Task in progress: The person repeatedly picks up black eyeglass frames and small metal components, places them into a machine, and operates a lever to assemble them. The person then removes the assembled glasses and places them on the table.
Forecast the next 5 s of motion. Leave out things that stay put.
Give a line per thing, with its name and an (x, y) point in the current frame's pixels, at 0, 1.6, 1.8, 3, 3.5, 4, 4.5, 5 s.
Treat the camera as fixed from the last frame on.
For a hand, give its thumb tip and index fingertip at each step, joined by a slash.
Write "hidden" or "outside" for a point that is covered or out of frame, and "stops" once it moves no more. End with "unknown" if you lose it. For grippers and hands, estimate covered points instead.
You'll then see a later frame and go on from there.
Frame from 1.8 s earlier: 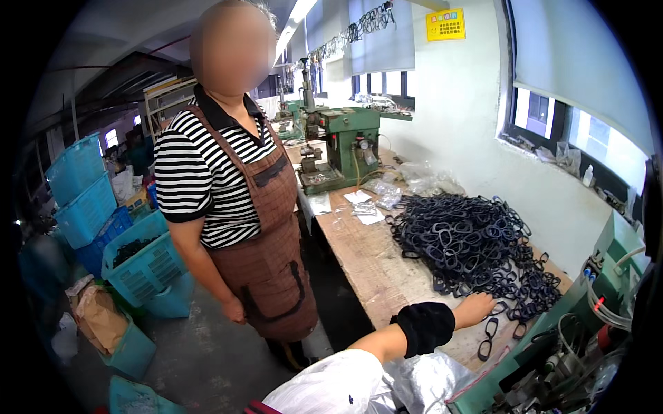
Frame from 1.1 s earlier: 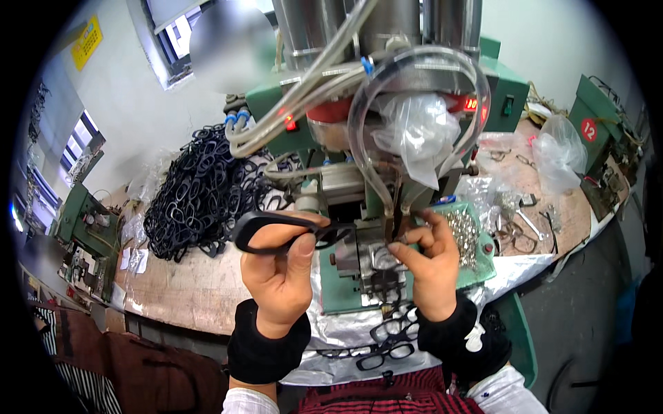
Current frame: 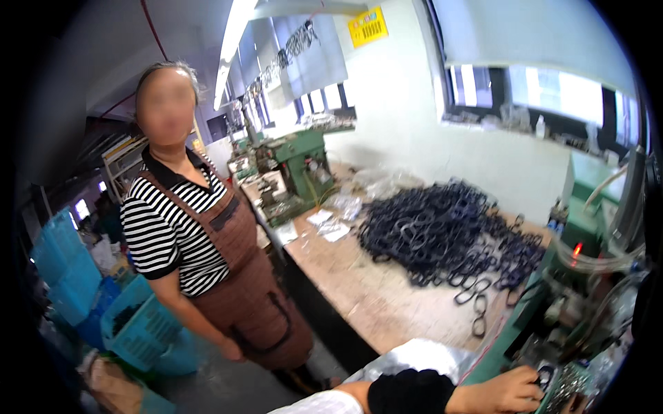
black eyeglass frame: (544, 381) (520, 404) (520, 404) hidden hidden hidden hidden hidden
black eyeglass frame: (480, 315) (472, 324) (503, 323) (513, 364) hidden hidden hidden hidden
black eyeglass frame: (472, 291) (472, 291) (472, 291) (472, 291) (477, 299) (459, 322) (525, 325) (539, 381)
left hand: outside (466, 319)/(468, 319) (498, 319)/(504, 314) (499, 389)/(511, 373) (469, 310)/(465, 301) (463, 307)/(466, 312) (528, 319)/(520, 329) outside
right hand: (567, 397)/(574, 396) (553, 371)/(573, 357) (552, 370)/(573, 354) unknown

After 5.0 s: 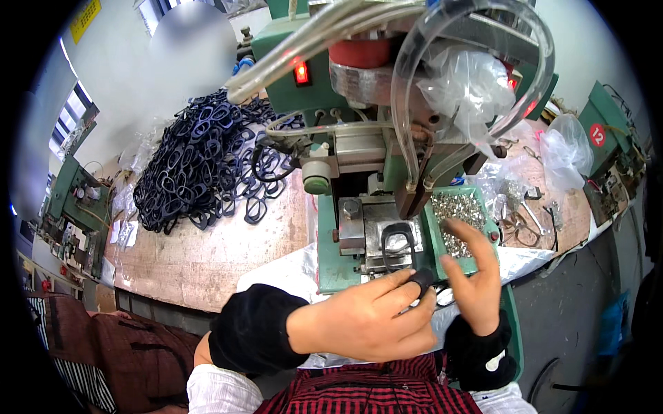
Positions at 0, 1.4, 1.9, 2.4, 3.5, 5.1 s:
black eyeglass frame: hidden hidden hidden (286, 215) (356, 293) (383, 240)
left hand: (427, 340)/(410, 322) (302, 190)/(303, 186) (285, 205)/(284, 194) (279, 200)/(280, 205) (361, 281)/(375, 276) (365, 256)/(367, 241)

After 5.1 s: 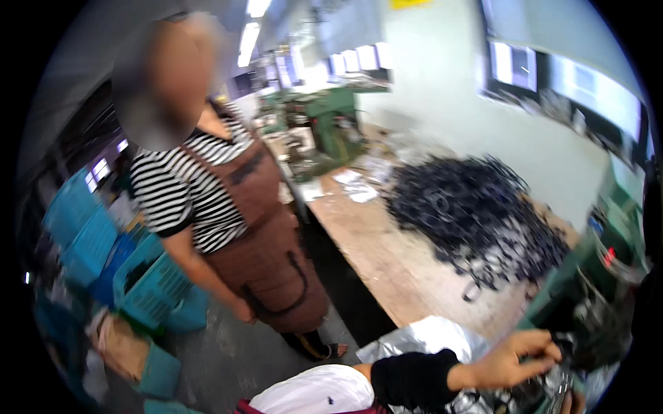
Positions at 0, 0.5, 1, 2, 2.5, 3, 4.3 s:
black eyeglass frame: (560, 362) (580, 305) (516, 373) (550, 398) hidden hidden hidden
black eyeglass frame: hidden hidden hidden hidden (476, 272) (481, 291) (547, 335)
left hand: (547, 365)/(553, 358) (578, 319)/(582, 308) (519, 375)/(531, 373) (518, 408)/(536, 405) (481, 266)/(481, 262) (500, 270)/(495, 274) (557, 351)/(569, 343)

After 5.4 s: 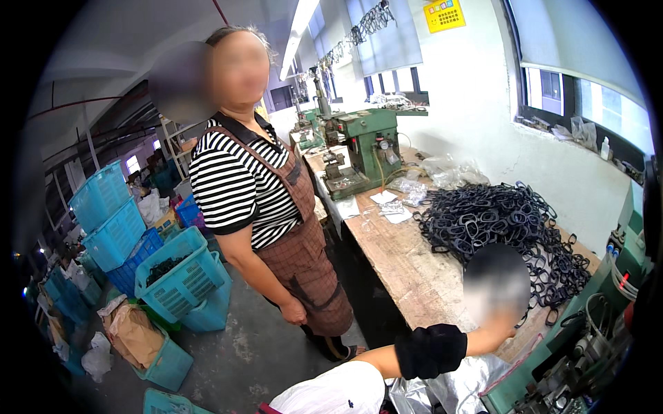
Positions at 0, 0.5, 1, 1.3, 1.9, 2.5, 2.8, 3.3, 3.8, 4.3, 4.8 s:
black eyeglass frame: hidden (532, 321) (542, 337) (586, 341) outside outside outside outside outside hidden hidden
black eyeglass frame: hidden hidden hidden hidden hidden hidden hidden (498, 284) (523, 302) (592, 334) outside
left hand: (509, 332)/(519, 321) (524, 325)/(525, 317) (540, 337)/(544, 333) (589, 352)/(596, 352) outside outside (543, 393)/(568, 375) (501, 288)/(502, 286) (521, 307)/(517, 309) (586, 353)/(591, 348) outside

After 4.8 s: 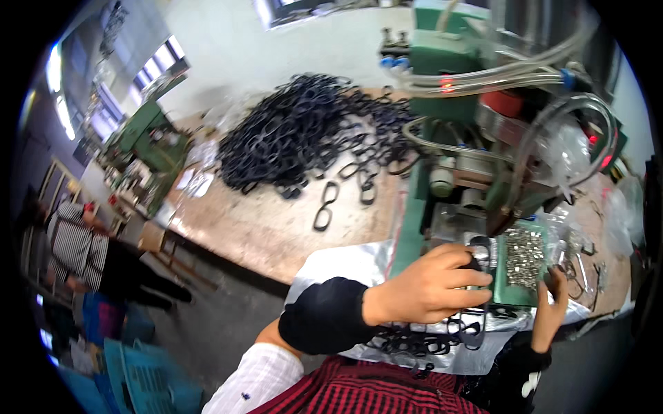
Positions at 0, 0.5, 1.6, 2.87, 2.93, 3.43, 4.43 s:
black eyeglass frame: (326, 206) (326, 206) (358, 213) hidden hidden hidden hidden
black eyeglass frame: (357, 166) (357, 166) (357, 166) (357, 166) (357, 166) (358, 190) (454, 249)
left hand: (464, 303)/(484, 296) (336, 178)/(322, 172) (349, 209)/(354, 207) (337, 211)/(319, 191) (342, 193)/(326, 176) (354, 205)/(354, 202) (448, 269)/(461, 257)
right hand: (544, 290)/(553, 276) (532, 264)/(534, 261) (490, 245)/(513, 221) unknown

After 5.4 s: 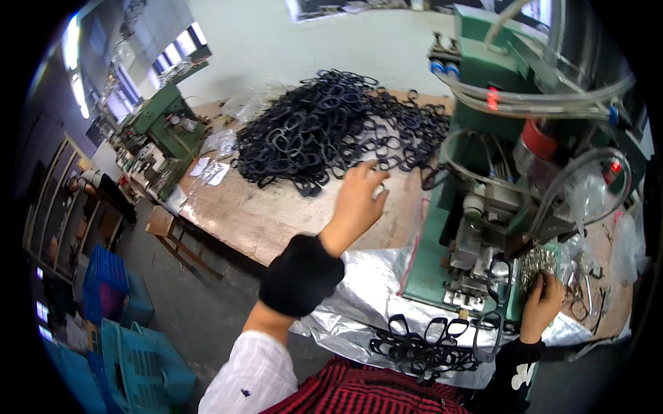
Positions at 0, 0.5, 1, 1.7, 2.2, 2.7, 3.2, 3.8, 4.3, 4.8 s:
black eyeglass frame: hidden (367, 200) (386, 217) (491, 307) hidden hidden hidden hidden hidden hidden
black eyeglass frame: hidden (375, 195) (375, 195) (375, 195) (375, 195) (379, 196) (397, 221) (426, 259) (496, 311) (495, 306)
left hand: (381, 192)/(386, 178) (371, 204)/(373, 199) (382, 214)/(388, 219) (481, 312)/(500, 307) (439, 264)/(455, 248) (369, 208)/(369, 205) (396, 205)/(402, 213) (504, 288)/(493, 262) (494, 355)/(493, 331) (328, 175)/(326, 155)
right hand: (542, 280)/(545, 275) (545, 309)/(547, 303) (507, 259)/(533, 236) (561, 274)/(573, 259) unknown

